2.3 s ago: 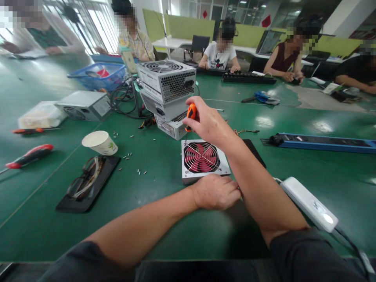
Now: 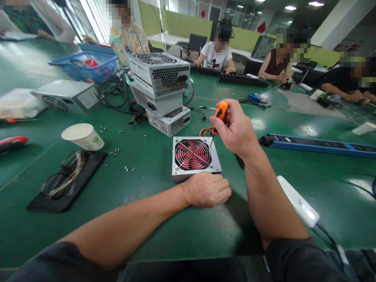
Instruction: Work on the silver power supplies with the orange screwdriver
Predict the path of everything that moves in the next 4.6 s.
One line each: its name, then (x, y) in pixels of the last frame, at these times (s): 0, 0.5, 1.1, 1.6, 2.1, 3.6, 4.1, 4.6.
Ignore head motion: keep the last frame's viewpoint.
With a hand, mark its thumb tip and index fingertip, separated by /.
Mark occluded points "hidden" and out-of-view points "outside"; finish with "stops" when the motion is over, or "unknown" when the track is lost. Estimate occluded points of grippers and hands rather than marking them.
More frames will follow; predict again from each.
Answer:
orange screwdriver: (219, 118) (225, 121) (216, 133) (225, 149) (221, 144) (223, 148) (247, 132) (263, 114)
left hand: (231, 195)/(222, 194) (230, 195)/(222, 194) (230, 195)/(222, 194) (229, 195)/(222, 194) (230, 195)/(222, 194) (230, 195)/(225, 195) (218, 142)/(216, 142) (213, 160)/(213, 158)
right hand: (211, 119)/(216, 109) (217, 119)/(224, 115) (208, 139)/(211, 128) (221, 158)/(217, 151) (215, 153)/(214, 145) (218, 158)/(217, 150) (236, 144)/(237, 129) (255, 119)/(261, 88)

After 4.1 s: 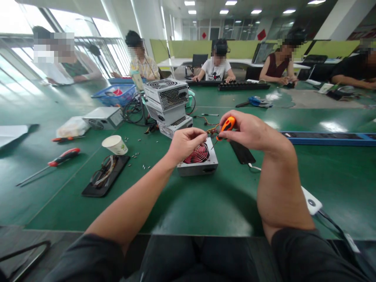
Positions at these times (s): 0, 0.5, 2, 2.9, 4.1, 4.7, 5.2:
orange screwdriver: (226, 127) (227, 112) (209, 135) (211, 139) (214, 139) (215, 143) (213, 138)
left hand: (208, 137)/(208, 138) (207, 153)/(209, 153) (208, 160)/(209, 162) (208, 160)/(208, 163) (207, 160)/(210, 163) (206, 158)/(211, 160) (204, 148)/(205, 147)
right hand: (218, 136)/(220, 126) (220, 116)/(223, 96) (208, 140)/(201, 131) (205, 142)/(196, 131) (205, 142)/(209, 140) (209, 146)/(205, 143) (207, 142)/(206, 137)

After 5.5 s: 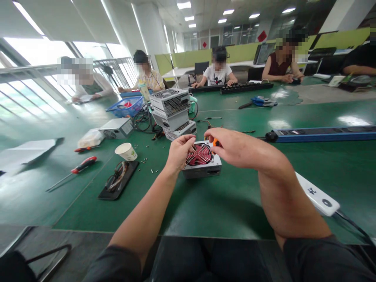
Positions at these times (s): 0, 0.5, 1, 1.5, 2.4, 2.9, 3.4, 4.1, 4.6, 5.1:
orange screwdriver: (216, 143) (214, 137) (211, 141) (214, 138) (213, 132) (214, 127) (211, 140) (211, 120) (207, 120) (206, 122)
left hand: (197, 138)/(196, 138) (183, 145)/(178, 142) (190, 163)/(185, 160) (178, 162)/(178, 161) (161, 169)/(163, 170) (183, 138)/(186, 136) (188, 143)/(192, 143) (197, 147)/(199, 145) (196, 146)/(197, 144) (194, 144)/(198, 143)
right hand: (210, 146)/(206, 140) (209, 141)/(212, 139) (212, 145)/(206, 142) (210, 143)/(213, 142) (208, 134)/(211, 132) (211, 132)/(207, 123) (208, 142)/(209, 145) (206, 125)/(203, 117) (204, 124)/(205, 110) (203, 125)/(204, 112)

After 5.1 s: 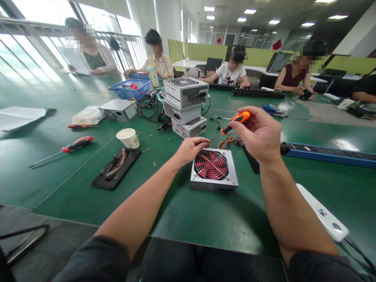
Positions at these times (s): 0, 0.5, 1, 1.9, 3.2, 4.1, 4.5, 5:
orange screwdriver: (235, 122) (223, 128) (208, 120) (218, 125) (203, 126) (203, 130) (203, 130) (207, 130)
left hand: (208, 144)/(211, 143) (205, 143)/(207, 143) (201, 147)/(203, 146) (208, 148)/(210, 149) (197, 151)/(199, 151) stops
right hand: (230, 126)/(236, 111) (224, 134)/(221, 115) (206, 122)/(203, 108) (217, 127)/(212, 112) (198, 128)/(199, 119) (198, 130)/(192, 120) (198, 130)/(194, 119) (199, 126)/(202, 122)

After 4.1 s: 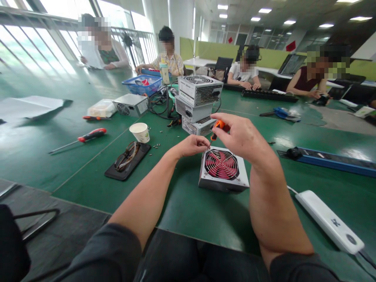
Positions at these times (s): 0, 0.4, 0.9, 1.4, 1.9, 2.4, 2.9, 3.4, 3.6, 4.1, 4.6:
orange screwdriver: (218, 128) (219, 129) (221, 129) (223, 129) (219, 131) (220, 131) (223, 128) (221, 130) (220, 130) (220, 131) (250, 124)
left hand: (208, 150)/(209, 150) (208, 151)/(209, 150) (208, 150)/(210, 149) (208, 150)/(210, 149) (208, 150)/(210, 149) (208, 150)/(210, 150) (191, 131)/(192, 131) (167, 145)/(165, 145) (166, 156)/(164, 157) (170, 157)/(168, 153) (178, 146)/(181, 145)
right hand: (214, 128)/(208, 118) (213, 128)/(210, 117) (215, 124)/(216, 121) (216, 127)/(217, 119) (214, 133)/(212, 114) (213, 131)/(213, 123) (216, 127)/(220, 127) (216, 130)/(216, 127) (213, 131)/(219, 131) (212, 135)/(214, 131) (241, 123)/(242, 114)

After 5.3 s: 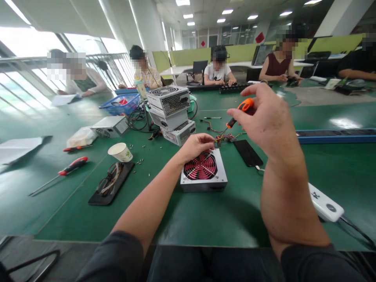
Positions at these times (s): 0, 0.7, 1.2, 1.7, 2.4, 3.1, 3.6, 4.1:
orange screwdriver: (240, 112) (225, 115) (222, 118) (218, 124) (216, 128) (215, 130) stops
left hand: (215, 145)/(216, 142) (215, 148)/(216, 141) (215, 148)/(216, 141) (215, 149)/(217, 146) (213, 152)/(216, 150) stops
right hand: (232, 111)/(239, 95) (218, 116)/(220, 107) (216, 119)/(218, 110) (219, 127)/(211, 111) (214, 130)/(209, 119) (212, 133)/(207, 123) (209, 133)/(209, 126) (210, 131)/(213, 127)

